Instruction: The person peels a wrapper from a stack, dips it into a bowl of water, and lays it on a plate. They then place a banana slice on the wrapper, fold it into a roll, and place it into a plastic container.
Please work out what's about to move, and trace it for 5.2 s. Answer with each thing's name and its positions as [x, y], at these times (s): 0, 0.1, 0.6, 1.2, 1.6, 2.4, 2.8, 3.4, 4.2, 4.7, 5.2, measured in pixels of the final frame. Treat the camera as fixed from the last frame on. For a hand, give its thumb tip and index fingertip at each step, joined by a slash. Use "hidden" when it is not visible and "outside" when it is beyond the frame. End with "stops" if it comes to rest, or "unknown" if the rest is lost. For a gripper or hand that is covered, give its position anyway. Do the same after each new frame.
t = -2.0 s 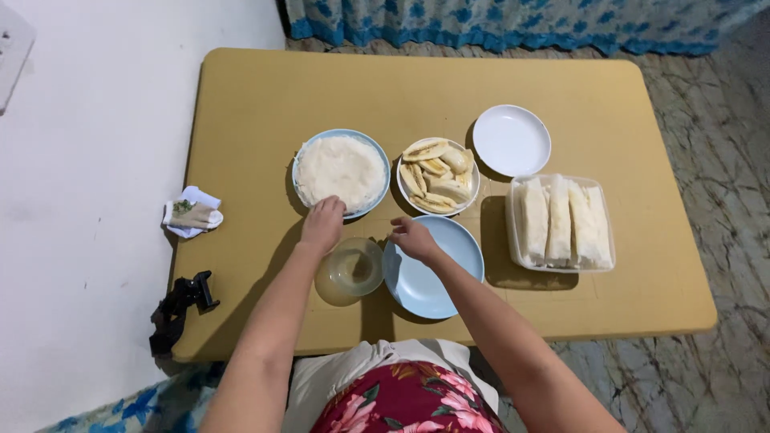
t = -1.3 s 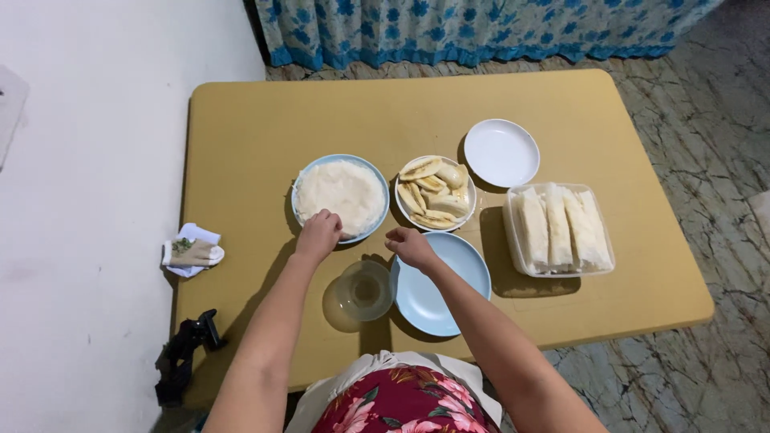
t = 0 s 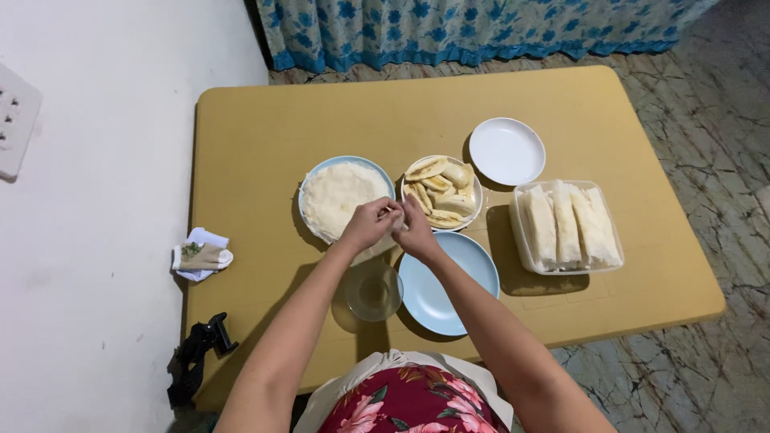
thin white spring roll wrapper: [374, 235] [388, 243] [426, 229] [426, 247] [435, 269] [443, 288] [444, 284] [448, 283] stops
left hand: [398, 213]/[397, 209] [402, 215]/[399, 207] [402, 239]/[396, 236] [405, 229]/[403, 230] [413, 251]/[411, 251] [423, 286]/[426, 258] [426, 289]/[423, 267] [422, 286]/[423, 266] [442, 320]/[446, 257] [441, 317]/[444, 261] [436, 308]/[441, 260]
right hand: [395, 230]/[396, 199] [401, 231]/[401, 208] [439, 228]/[439, 221] [462, 228]/[452, 236] [464, 245]/[457, 249] [473, 277]/[463, 272] [470, 266]/[464, 260] [477, 260]/[472, 253] [475, 259]/[472, 254] [464, 221]/[464, 220] [446, 193]/[453, 185]

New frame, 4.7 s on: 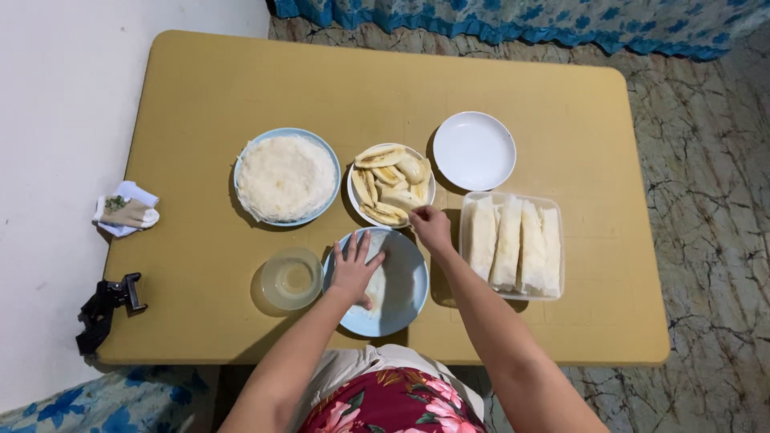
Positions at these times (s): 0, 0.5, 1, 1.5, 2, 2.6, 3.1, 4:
banana slice: [387, 176] [387, 176] [387, 176] [391, 172] [387, 178] [390, 179] [387, 225] [385, 291]
left hand: [366, 309]/[382, 252] [363, 298]/[379, 250] [378, 227]/[368, 189] [371, 202]/[367, 163] [373, 205]/[373, 163] [375, 188]/[374, 190] [372, 212]/[369, 216] [367, 293]/[362, 288]
right hand: [412, 214]/[414, 213] [400, 182]/[412, 175] [397, 175]/[409, 172] [392, 178]/[407, 172] [392, 176]/[396, 182] [401, 183]/[405, 186] [404, 228]/[407, 235] [400, 288]/[405, 279]

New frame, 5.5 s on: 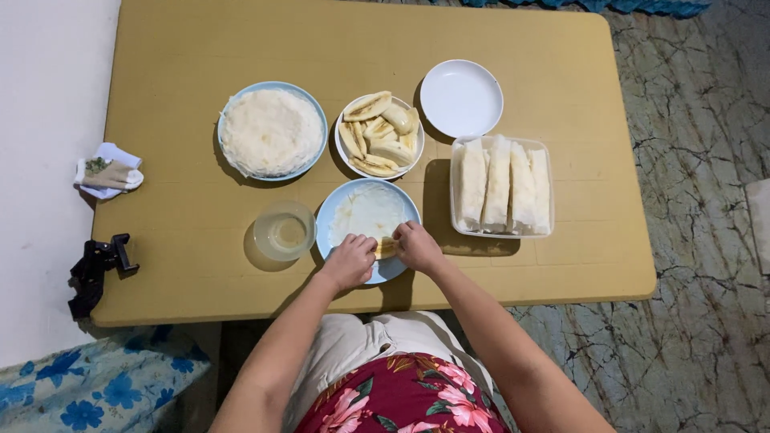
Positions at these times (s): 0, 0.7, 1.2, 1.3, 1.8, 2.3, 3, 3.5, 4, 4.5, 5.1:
left hand: [369, 268]/[367, 264] [369, 256]/[367, 255] [370, 270]/[370, 245] [370, 267]/[369, 250] [367, 258]/[365, 256] [370, 257]/[367, 253] [371, 255]/[374, 251] [370, 253]/[375, 241] [368, 245]/[368, 231] [369, 237]/[366, 229] [369, 227]/[366, 222]
right hand: [398, 246]/[397, 237] [395, 249]/[394, 239] [387, 267]/[384, 239] [390, 266]/[385, 240] [388, 271]/[384, 240] [385, 260]/[384, 238] [384, 259]/[385, 241] [387, 248]/[386, 231] [384, 236]/[386, 230] [387, 232]/[386, 225] [390, 221]/[391, 208]

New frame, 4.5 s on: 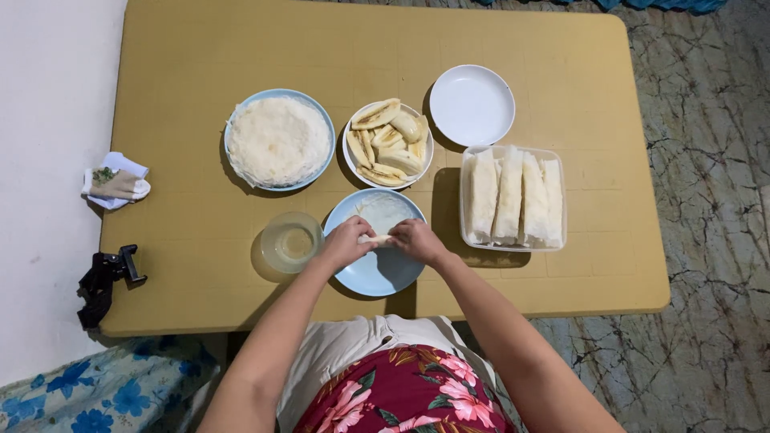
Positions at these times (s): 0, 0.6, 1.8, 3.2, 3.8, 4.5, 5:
thin white spring roll wrapper: [379, 232] [380, 231] [382, 228] [382, 228] [387, 229] [386, 213] [383, 218]
left hand: [374, 247]/[372, 238] [374, 237]/[371, 231] [373, 231]/[375, 215] [375, 253]/[378, 222] [374, 246]/[378, 223] [378, 219]/[378, 212] [379, 210]/[379, 208]
right hand: [392, 242]/[392, 234] [395, 231]/[396, 218] [400, 233]/[392, 216] [394, 246]/[388, 224] [386, 258]/[384, 254] [384, 234]/[381, 229] [394, 220]/[391, 220]

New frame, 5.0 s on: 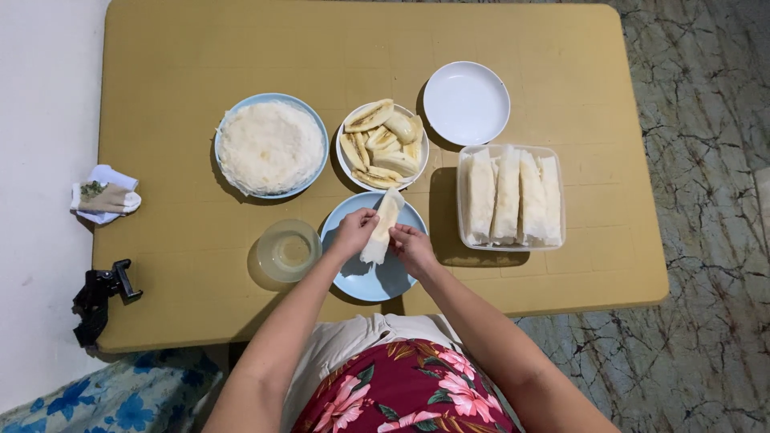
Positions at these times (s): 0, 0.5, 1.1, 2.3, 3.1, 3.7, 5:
thin white spring roll wrapper: [381, 226] [386, 215] [385, 212] [370, 220] [309, 234] [287, 234] [278, 227]
left hand: [377, 218]/[377, 215] [379, 214]/[379, 209] [376, 212]/[376, 203] [364, 212]/[371, 210] [306, 229]/[312, 222] [280, 228]/[288, 219] [272, 220]/[276, 209]
right hand: [392, 228]/[389, 227] [394, 221]/[395, 211] [387, 219]/[387, 204] [377, 220]/[379, 216] [323, 230]/[323, 230] [325, 237]/[323, 233] [298, 269]/[308, 246]

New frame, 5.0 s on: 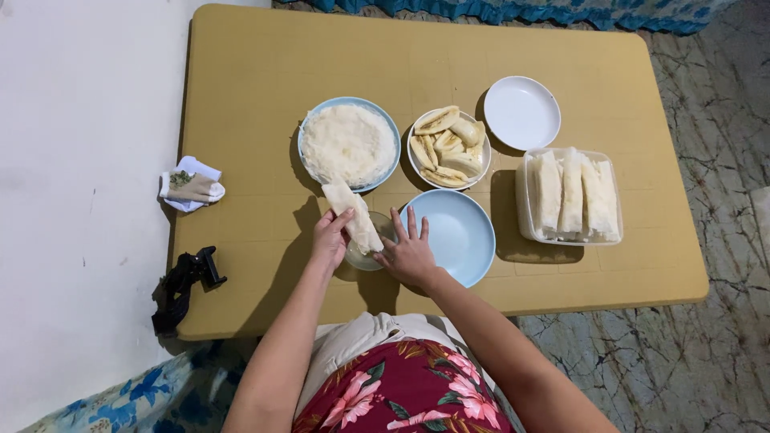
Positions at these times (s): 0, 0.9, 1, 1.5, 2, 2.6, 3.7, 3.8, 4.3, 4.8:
thin white spring roll wrapper: [353, 218] [352, 217] [353, 217] [362, 220] [354, 220] [345, 218] [358, 218] [358, 218] [361, 216] [369, 217]
left hand: [350, 210]/[349, 201] [349, 211]/[348, 203] [350, 211]/[350, 202] [362, 216]/[361, 207] [354, 213]/[353, 205] [344, 209]/[344, 202] [359, 209]/[359, 202] [360, 209]/[359, 201] [358, 208]/[360, 203] [361, 209]/[366, 205]
right hand: [374, 257]/[380, 237] [392, 239]/[387, 223] [390, 227]/[383, 211] [372, 218]/[373, 209] [382, 214]/[386, 218] [379, 244]/[377, 224] [367, 223]/[371, 201] [369, 221]/[371, 202] [369, 217]/[362, 216] [381, 212]/[380, 211]

